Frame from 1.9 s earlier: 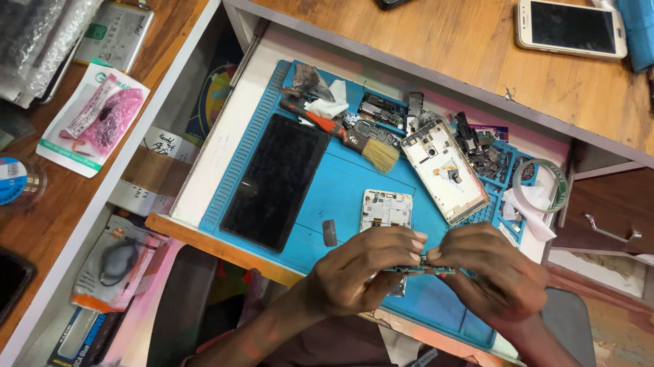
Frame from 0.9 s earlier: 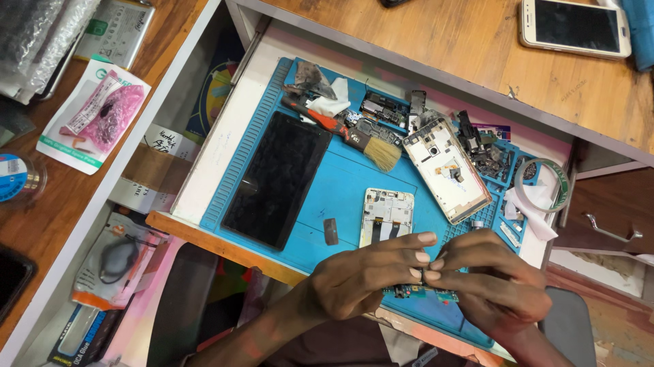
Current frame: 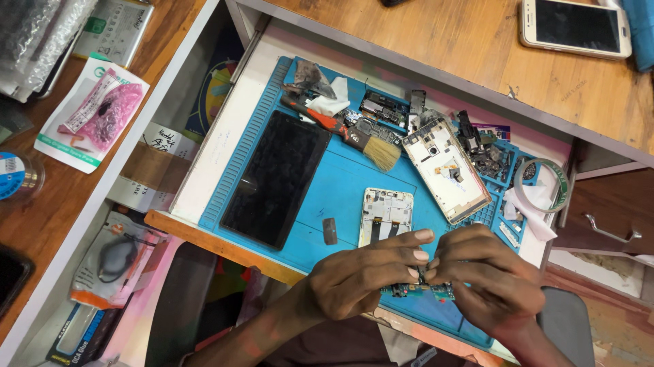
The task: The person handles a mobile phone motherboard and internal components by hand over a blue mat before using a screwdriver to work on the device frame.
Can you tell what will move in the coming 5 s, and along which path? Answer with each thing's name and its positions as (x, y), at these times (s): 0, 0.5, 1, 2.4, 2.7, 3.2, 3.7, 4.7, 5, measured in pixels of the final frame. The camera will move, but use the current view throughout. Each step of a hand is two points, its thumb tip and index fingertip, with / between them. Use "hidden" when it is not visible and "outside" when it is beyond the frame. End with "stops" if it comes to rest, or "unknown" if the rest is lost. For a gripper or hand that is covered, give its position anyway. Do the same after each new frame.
blue-green phone motherboard: (419, 287) (415, 295) (419, 293) (413, 280) (416, 281) (390, 203) (390, 207) (401, 229) (401, 229)
left hand: (400, 268)/(412, 268) (399, 278)/(411, 273) (407, 287)/(414, 276) (381, 255)/(409, 253) (390, 254)/(409, 256) (388, 210)/(385, 194) (397, 216)/(397, 181) (410, 245)/(415, 195) (410, 247)/(415, 194)
right hand: (440, 270)/(438, 265) (424, 282)/(430, 277) (430, 283)/(443, 271) (428, 281)/(433, 260) (441, 269)/(442, 256) (464, 189)/(476, 167) (460, 195)/(450, 187) (430, 223)/(426, 209) (429, 225)/(424, 213)

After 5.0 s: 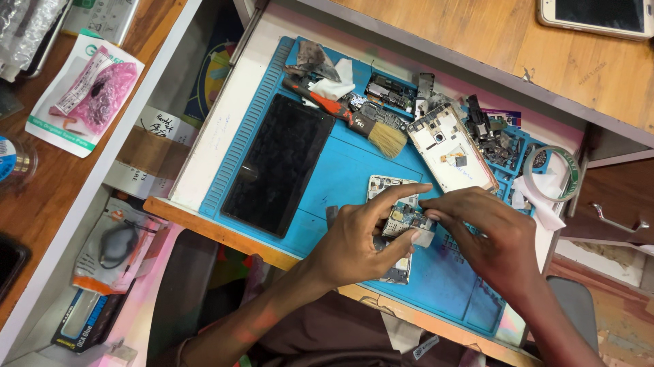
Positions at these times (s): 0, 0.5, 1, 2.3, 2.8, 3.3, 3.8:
left hand: (417, 240)/(423, 186) (410, 231)/(417, 180) (410, 228)/(416, 177) (415, 227)/(421, 177) (415, 229)/(424, 176) (420, 238)/(428, 189) (412, 231)/(412, 166)
right hand: (436, 218)/(432, 206) (430, 222)/(422, 205) (426, 220)/(416, 202) (426, 219)/(415, 204) (428, 221)/(417, 204) (427, 225)/(430, 197) (428, 221)/(424, 210)

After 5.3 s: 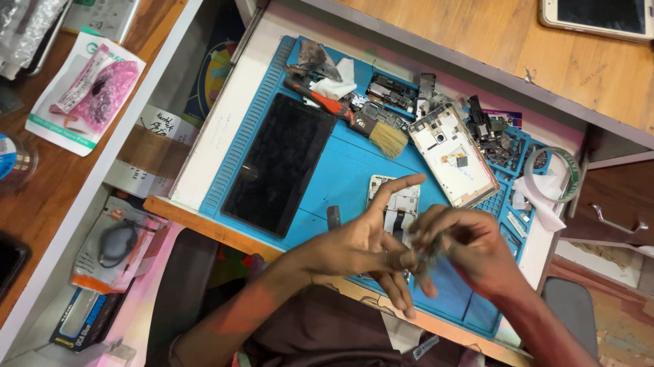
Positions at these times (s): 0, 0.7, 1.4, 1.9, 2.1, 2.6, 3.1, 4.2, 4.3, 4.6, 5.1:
blue-green phone motherboard: (427, 255) (409, 189) (395, 193) (395, 193) (396, 191) (392, 194) (389, 194) (389, 195) (387, 196) (389, 196) (410, 221)
white phone frame with flex cables: (393, 216) (393, 216) (393, 216) (393, 216) (393, 216) (393, 216) (393, 216) (393, 216) (393, 216) (378, 227) (390, 235)
left hand: (405, 259)/(419, 183) (376, 221)/(376, 209) (373, 230)/(386, 222) (378, 235)/(386, 218) (383, 237)/(388, 218) (374, 221)/(361, 194) (376, 221)/(370, 176) (376, 222)/(381, 166) (376, 224)/(380, 176) (377, 221)/(371, 167) (383, 213)/(392, 202)
right hand: (433, 242)/(427, 244) (431, 185)/(423, 170) (420, 194)/(414, 178) (418, 191)/(412, 174) (420, 187)/(413, 170) (416, 195)/(412, 180) (412, 194)/(408, 171) (411, 206)/(407, 179) (412, 206)/(406, 181) (410, 210)/(404, 178) (435, 237)/(452, 210)

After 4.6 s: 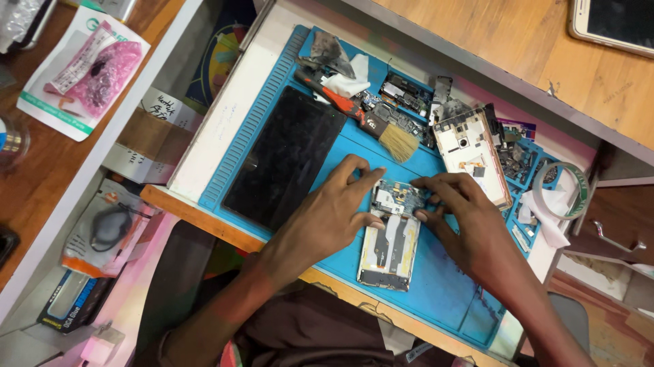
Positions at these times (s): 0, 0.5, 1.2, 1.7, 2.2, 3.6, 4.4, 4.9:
blue-green phone motherboard: (398, 200) (421, 230) (424, 246) (424, 262) (419, 264) (422, 234) (411, 211) (409, 208)
white phone frame with flex cables: (391, 236) (406, 252) (411, 259) (418, 267) (419, 267) (416, 252) (402, 239) (400, 237)
left hand: (384, 225)/(381, 169) (394, 220)/(404, 208) (395, 247)/(403, 232) (409, 269)/(407, 256) (413, 279)/(415, 257) (415, 239)/(432, 194) (393, 192)/(425, 179) (390, 188)/(422, 176)
right hand: (418, 216)/(415, 183) (445, 248)/(465, 221) (455, 255)/(470, 235) (459, 274)/(466, 257) (457, 276)/(460, 257) (449, 241)/(449, 222) (449, 218)/(442, 197) (447, 214)/(437, 191)

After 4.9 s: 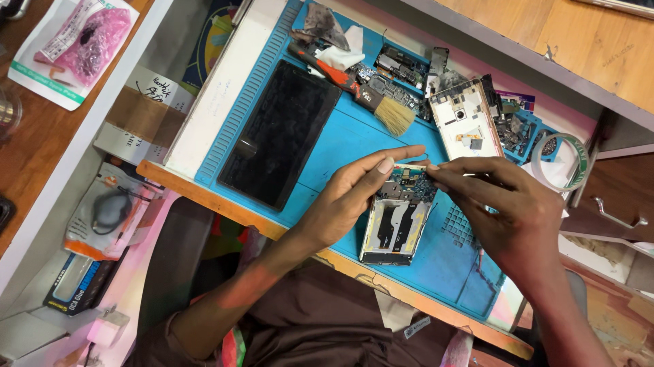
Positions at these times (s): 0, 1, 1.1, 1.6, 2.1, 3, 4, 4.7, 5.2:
blue-green phone motherboard: (408, 186) (406, 183) (407, 183) (402, 183) (403, 184) (413, 194) (408, 175) (497, 236) (502, 243)
white phone frame with flex cables: (399, 215) (398, 215) (399, 214) (396, 214) (395, 214) (403, 222) (407, 215) (502, 285) (505, 289)
left hand: (387, 164)/(420, 153) (382, 159)/(414, 152) (384, 161)/(417, 156) (382, 162)/(415, 154) (400, 185)/(409, 139) (403, 185)/(419, 152) (393, 159)/(412, 148) (453, 257)/(468, 213) (454, 261)/(467, 217)
right hand: (447, 191)/(435, 166) (446, 182)/(433, 164) (446, 181)/(435, 164) (439, 185)/(428, 165) (433, 186)/(424, 165) (438, 193)/(438, 170) (430, 202)/(417, 183) (529, 263)/(517, 220) (528, 267)/(529, 224)

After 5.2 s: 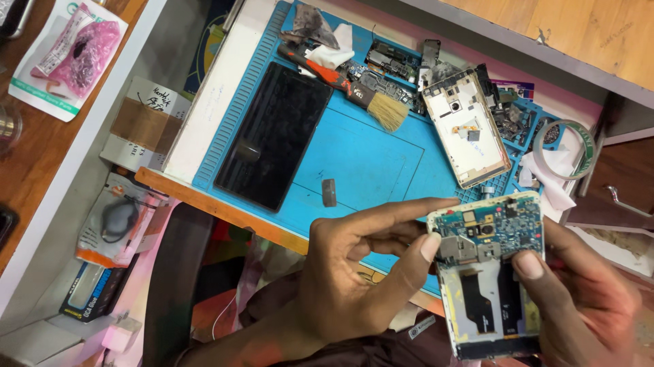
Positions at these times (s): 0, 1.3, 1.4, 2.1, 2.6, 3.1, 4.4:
blue-green phone motherboard: (487, 230) (470, 225) (466, 223) (467, 219) (460, 222) (464, 231) (451, 220)
white phone frame with flex cables: (492, 276) (479, 273) (475, 271) (478, 268) (472, 269) (480, 274) (459, 262)
left hand: (430, 247)/(445, 204) (421, 242)/(432, 200) (421, 236)/(428, 196) (417, 241)/(437, 197) (414, 240)/(431, 203) (416, 250)/(431, 225) (402, 233)/(410, 211)
right hand: (520, 255)/(521, 212) (506, 248)/(498, 207) (503, 247)/(490, 209) (506, 235)/(486, 204) (497, 239)/(482, 207) (504, 248)/(481, 210) (485, 242)/(483, 203)

